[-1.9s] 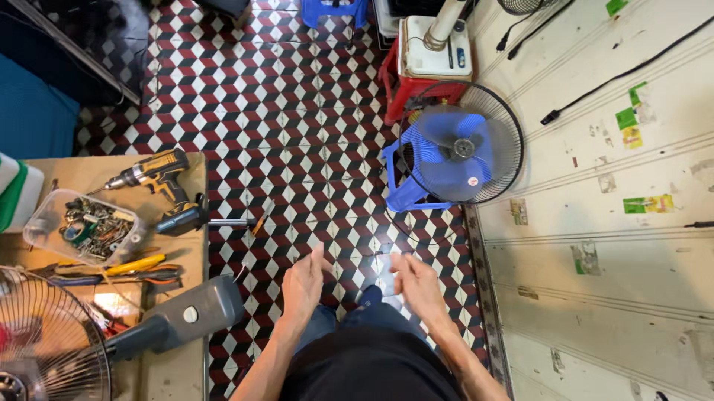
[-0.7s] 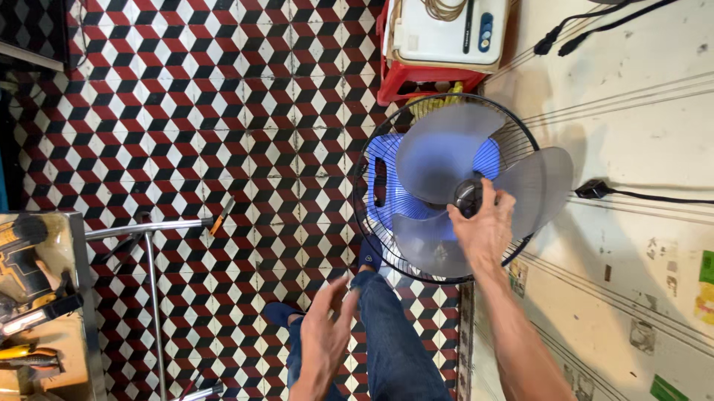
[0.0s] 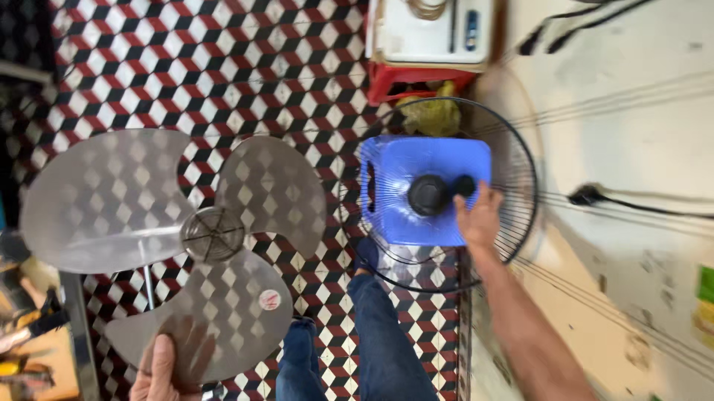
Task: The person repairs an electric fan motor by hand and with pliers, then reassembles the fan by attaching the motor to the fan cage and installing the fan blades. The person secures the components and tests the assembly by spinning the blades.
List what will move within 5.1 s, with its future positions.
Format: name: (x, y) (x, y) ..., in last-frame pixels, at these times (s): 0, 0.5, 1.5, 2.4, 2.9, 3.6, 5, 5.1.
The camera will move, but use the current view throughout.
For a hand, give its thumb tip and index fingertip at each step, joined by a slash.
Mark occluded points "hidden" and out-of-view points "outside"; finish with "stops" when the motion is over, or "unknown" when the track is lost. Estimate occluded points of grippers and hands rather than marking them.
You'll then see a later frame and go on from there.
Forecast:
translucent grey three-blade fan propeller: (213, 235) (206, 243) outside outside outside outside outside outside
black blade locking cap: (464, 186) (336, 279) outside outside outside hidden outside outside
left hand: (162, 338)/(169, 321) outside/(144, 371) outside outside outside outside outside outside
right hand: (455, 198)/(483, 181) (419, 207)/(411, 198) outside outside outside outside outside outside

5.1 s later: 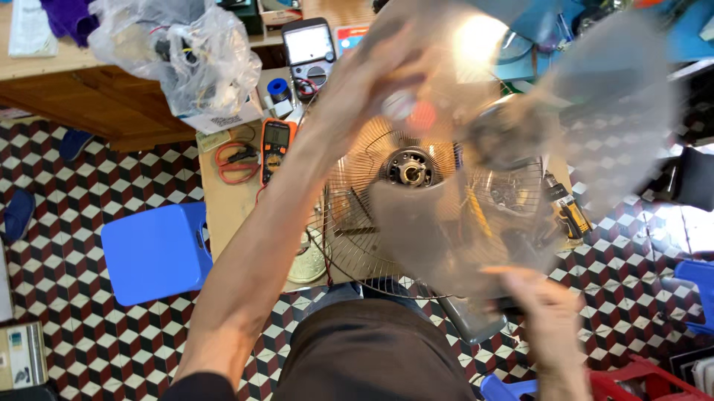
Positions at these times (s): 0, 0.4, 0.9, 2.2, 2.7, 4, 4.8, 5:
translucent grey three-blade fan propeller: (508, 134) (424, 168) (417, 179) (420, 172) (418, 171) (426, 172) (405, 179) (405, 178)
black blade locking cap: (509, 304) (447, 307) (442, 319) (444, 315) (446, 315) (429, 170) (408, 178) (417, 174)
left hand: (392, 55)/(403, 38) (338, 112)/(348, 97) (333, 119)/(340, 106) (343, 110)/(348, 94) (344, 114)/(348, 98) (421, 197)/(414, 144) (322, 212)/(314, 194) (307, 202)/(286, 183)
right hand: (512, 277)/(494, 275) (442, 282)/(427, 280) (435, 292)/(422, 296) (434, 285)/(423, 290) (434, 286)/(423, 294) (414, 179)/(432, 144) (414, 192)/(410, 158) (412, 186)/(425, 154)

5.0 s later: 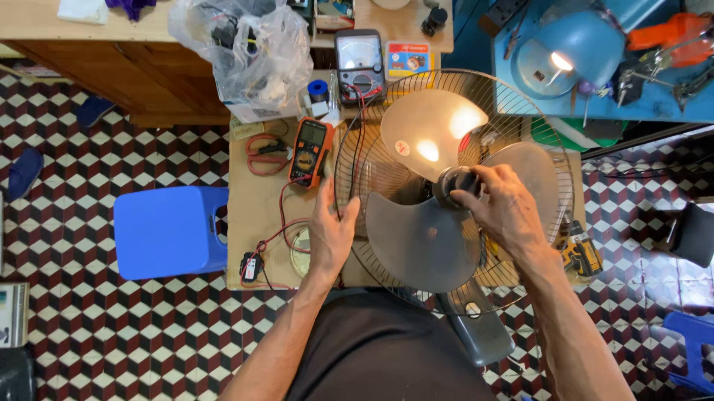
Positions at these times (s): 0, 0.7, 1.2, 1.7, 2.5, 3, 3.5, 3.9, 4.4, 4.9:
translucent grey three-blade fan propeller: (455, 187) (457, 196) (459, 190) (457, 184) (462, 181) (457, 179) (455, 180) (461, 179) (469, 186) (469, 180)
left hand: (353, 196)/(334, 175) (402, 221)/(394, 214) (388, 217)/(367, 201) (394, 220)/(389, 208) (436, 214)/(424, 175) (470, 240)/(434, 171) (391, 114)/(413, 53) (430, 136)/(426, 66) (399, 165)/(379, 119) (433, 202)/(421, 151)
right hand: (458, 196)/(474, 167) (461, 204)/(469, 176) (460, 196)/(468, 171) (456, 184)/(468, 158) (465, 190)/(471, 161) (463, 191)/(464, 162) (462, 195)/(458, 167) (468, 199)/(460, 160) (491, 157)/(482, 130) (467, 182)/(482, 162)

